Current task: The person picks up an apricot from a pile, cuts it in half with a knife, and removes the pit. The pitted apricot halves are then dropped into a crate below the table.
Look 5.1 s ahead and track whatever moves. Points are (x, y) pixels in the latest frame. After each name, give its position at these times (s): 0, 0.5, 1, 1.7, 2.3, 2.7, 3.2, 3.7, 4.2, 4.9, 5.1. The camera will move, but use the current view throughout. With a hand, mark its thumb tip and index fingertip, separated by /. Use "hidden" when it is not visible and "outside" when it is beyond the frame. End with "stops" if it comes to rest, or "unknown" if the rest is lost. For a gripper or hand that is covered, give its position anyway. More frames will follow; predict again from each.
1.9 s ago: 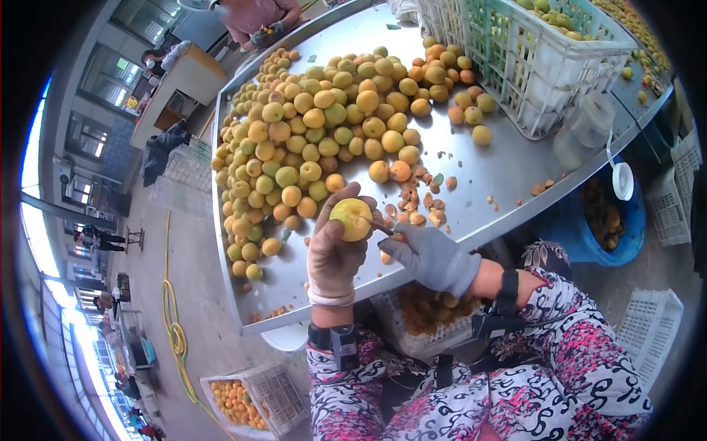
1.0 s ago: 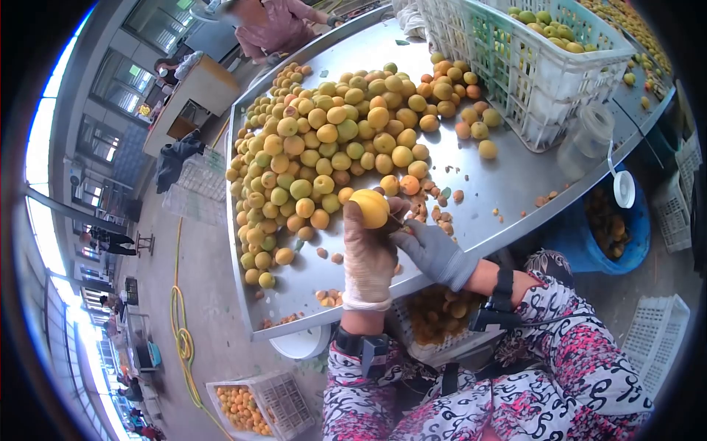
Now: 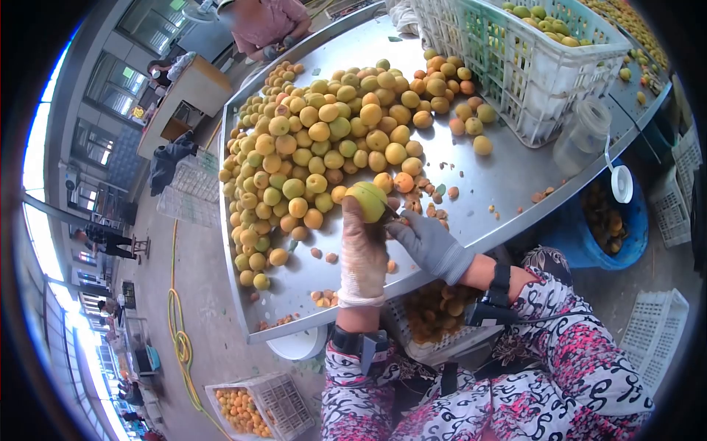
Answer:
curved knife with red handle: (398, 217) (395, 225) (395, 221) (409, 194) (424, 186) (441, 169) (430, 186) (478, 169) (492, 153) (477, 150) (494, 144)
yellow-green apricot: (366, 203) (369, 211) (370, 212) (405, 229) (408, 214) (434, 203) (421, 223) (422, 232) (442, 231) (437, 255) (433, 237)
left hand: (345, 201)/(376, 191) (347, 198)/(371, 193) (357, 204)/(377, 200) (426, 240)/(399, 201) (403, 206)/(412, 204) (359, 209)/(403, 210) (400, 218)/(419, 207) (413, 219)/(432, 212) (426, 201)/(449, 206) (425, 226)/(453, 239) (419, 208)/(440, 212)
right hand: (389, 226)/(396, 224) (383, 235)/(399, 225) (389, 241)/(387, 231) (397, 212)/(396, 207) (400, 199)/(406, 188) (439, 166)/(414, 171) (415, 198)/(413, 211) (464, 138)/(452, 145) (461, 143)/(465, 172) (469, 136)/(472, 176) (471, 135)/(476, 175)

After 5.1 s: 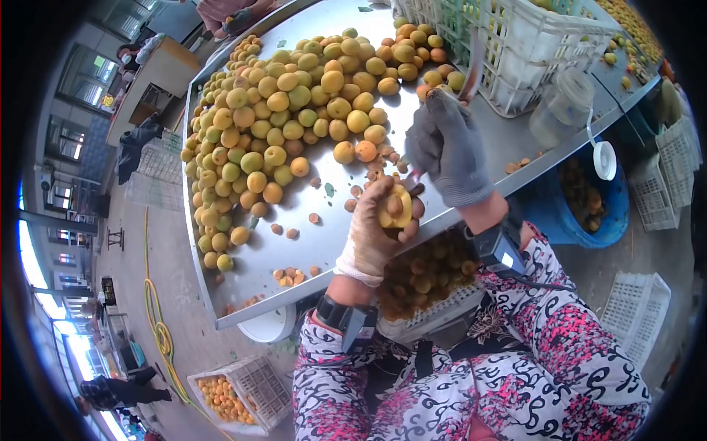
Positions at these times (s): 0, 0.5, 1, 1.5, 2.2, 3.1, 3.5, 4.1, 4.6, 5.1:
curved knife with red handle: (461, 101) (356, 199) (382, 155) (415, 116) (396, 138) (389, 154) (377, 177) (365, 208) (357, 190) (362, 180)
yellow-green apricot: (394, 207) (353, 207) (332, 206) (400, 261) hidden hidden hidden hidden hidden hidden
greenish-yellow apricot: hidden hidden hidden hidden (255, 194) (361, 187) (333, 198) (314, 201) (317, 184) (321, 176)
left hand: (378, 175)/(403, 180) (341, 176)/(361, 168) (310, 184)/(336, 184) (403, 249)/(410, 223) (267, 181)/(240, 181) (366, 194)/(362, 160) (340, 220)/(332, 166) (321, 216)/(319, 173) (315, 188)/(319, 157) (319, 179)/(329, 162)
right hand: (435, 91)/(440, 136) (360, 207)/(362, 184) (369, 174)/(376, 165) (403, 120)/(397, 128) (386, 142)/(377, 149) (373, 172)/(373, 166) (367, 193)/(367, 191) (352, 224)/(360, 220) (344, 203)/(351, 195) (356, 194)/(358, 193)

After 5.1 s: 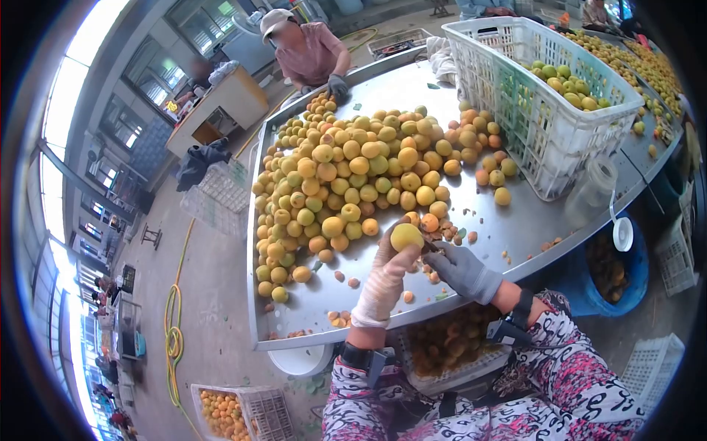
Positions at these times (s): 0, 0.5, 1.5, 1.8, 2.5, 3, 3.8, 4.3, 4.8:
curved knife with red handle: (432, 247) (431, 253) (431, 249) (429, 253) (423, 260) (423, 260) (439, 235) (455, 232) (433, 243)
greenish-yellow apricot: (407, 239) (403, 243) (412, 236) (409, 235) (403, 246) (401, 245) (425, 260) (436, 251) (413, 265)
left hand: (408, 241)/(411, 229) (412, 249)/(400, 220) (416, 239)/(413, 223) (397, 229)/(416, 228) (395, 237)/(409, 232) (394, 238)/(403, 233) (438, 266)/(419, 236) (444, 254)/(434, 232) (418, 268)/(411, 248)
right hand: (427, 257)/(426, 257) (425, 257)/(425, 262) (422, 255)/(425, 245) (418, 259)/(422, 234) (414, 270)/(416, 265) (412, 267)/(416, 256) (425, 247)/(422, 242) (439, 240)/(432, 238) (414, 264)/(415, 248)

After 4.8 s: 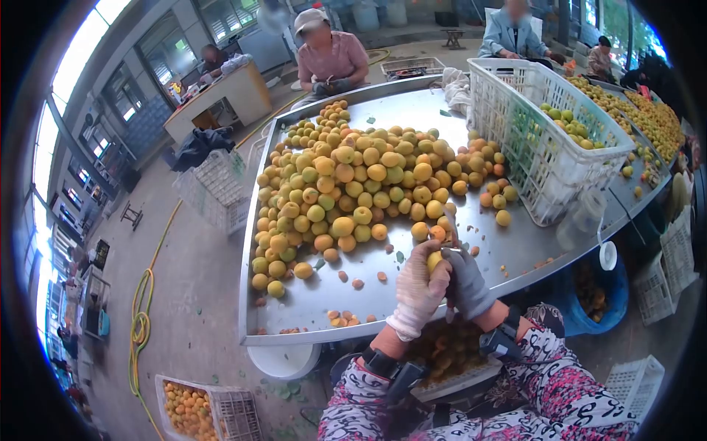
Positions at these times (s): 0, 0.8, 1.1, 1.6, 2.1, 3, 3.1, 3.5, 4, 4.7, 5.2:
curved knife with red handle: (456, 244) (409, 270) (435, 248) (440, 263) (435, 275) (482, 223) (500, 208) (518, 204) (515, 214) (508, 210) (504, 212)
greenish-yellow apricot: (436, 262) (384, 290) (385, 265) (395, 248) (396, 252) (415, 252) (428, 260) (462, 269) (459, 273) (457, 278) (459, 284)
left hand: (442, 264)/(435, 247) (385, 287)/(382, 273) (374, 248)/(383, 237) (379, 233)/(409, 230) (380, 237)/(401, 233) (401, 236)/(424, 234) (415, 240)/(441, 243) (450, 243)/(477, 259) (452, 247)/(460, 259) (454, 267)/(467, 268) (462, 273)/(475, 275)
right hand: (438, 261)/(438, 248) (393, 277)/(380, 278) (424, 252)/(414, 263) (434, 276)/(425, 278) (432, 291)/(422, 292) (474, 229)/(457, 235) (490, 207)/(472, 216) (508, 193)/(500, 216) (492, 208)/(491, 218) (491, 209)/(487, 223) (493, 210)/(490, 232)

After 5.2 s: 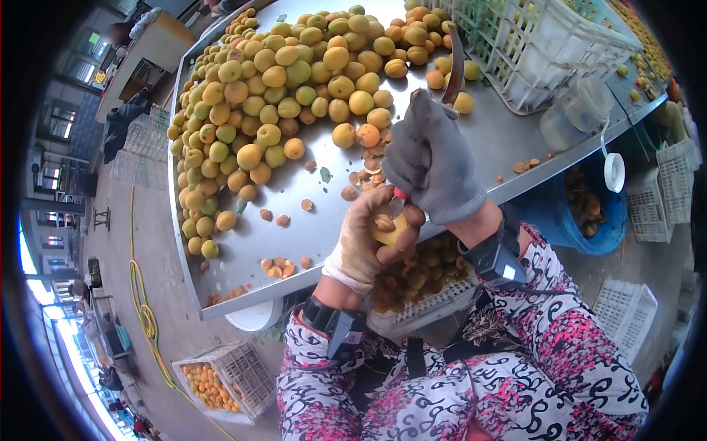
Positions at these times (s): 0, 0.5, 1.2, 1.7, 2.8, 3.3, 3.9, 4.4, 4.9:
curved knife with red handle: (447, 104) (381, 185) (332, 233) (361, 183) (393, 136) (418, 102) (398, 123) (365, 171) (363, 175)
greenish-yellow apricot: (388, 226) hidden hidden hidden (352, 223) hidden hidden hidden hidden
orange-yellow apricot: (344, 136) (344, 136) (344, 136) (344, 136) (344, 136) (343, 136) (331, 171) (339, 192) (339, 197)
left hand: (390, 209)/(414, 207) (411, 215)/(406, 185) (384, 221)/(381, 197) (340, 146)/(369, 143) (347, 195)/(369, 187) (342, 143)/(329, 135) (312, 171)/(342, 142) (307, 164)/(351, 178) (312, 166)/(350, 182)
right hand: (425, 102)/(422, 142) (329, 190)/(344, 183) (322, 248)/(334, 222) (354, 190)/(353, 166) (374, 157)/(381, 148) (403, 108)/(398, 122) (392, 135)/(383, 146) (355, 185)/(361, 188) (350, 189)/(363, 186)

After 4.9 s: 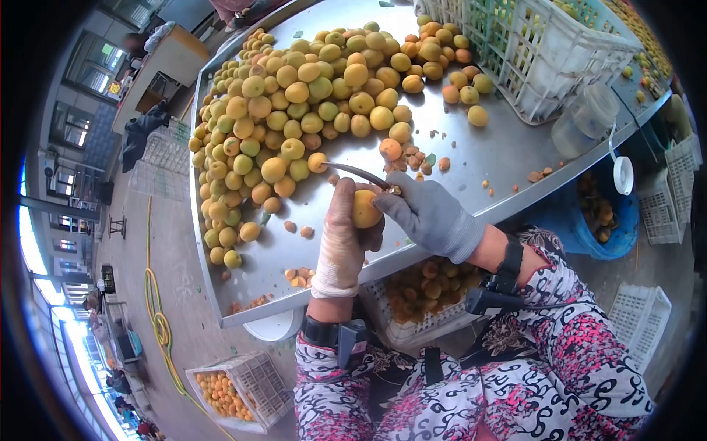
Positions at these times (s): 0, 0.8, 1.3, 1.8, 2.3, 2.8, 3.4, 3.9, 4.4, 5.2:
curved knife with red handle: (389, 187) (383, 191) (374, 208) (372, 194) (384, 190) (387, 185) (382, 195) (377, 195) (399, 154) (397, 248)
orange-yellow apricot: (366, 208) (323, 199) (328, 202) (335, 182) (336, 172) (347, 172) (349, 175) (347, 176) (400, 205) (350, 198)
left hand: (341, 179)/(376, 194) (298, 179)/(332, 177) (292, 180)/(338, 179) (338, 178)/(335, 160) (343, 177)/(337, 148) (346, 176)/(344, 150) (328, 172)/(350, 158) (326, 166)/(349, 156) (413, 208)/(395, 166) (325, 182)/(367, 172)
right hand: (377, 200)/(388, 198) (374, 204)/(380, 201) (365, 222)/(377, 216) (367, 208)/(375, 203) (373, 203)/(385, 196) (377, 200)/(387, 195) (368, 205)/(372, 177) (365, 208)/(367, 192) (393, 167)/(390, 180) (399, 262)/(392, 246)

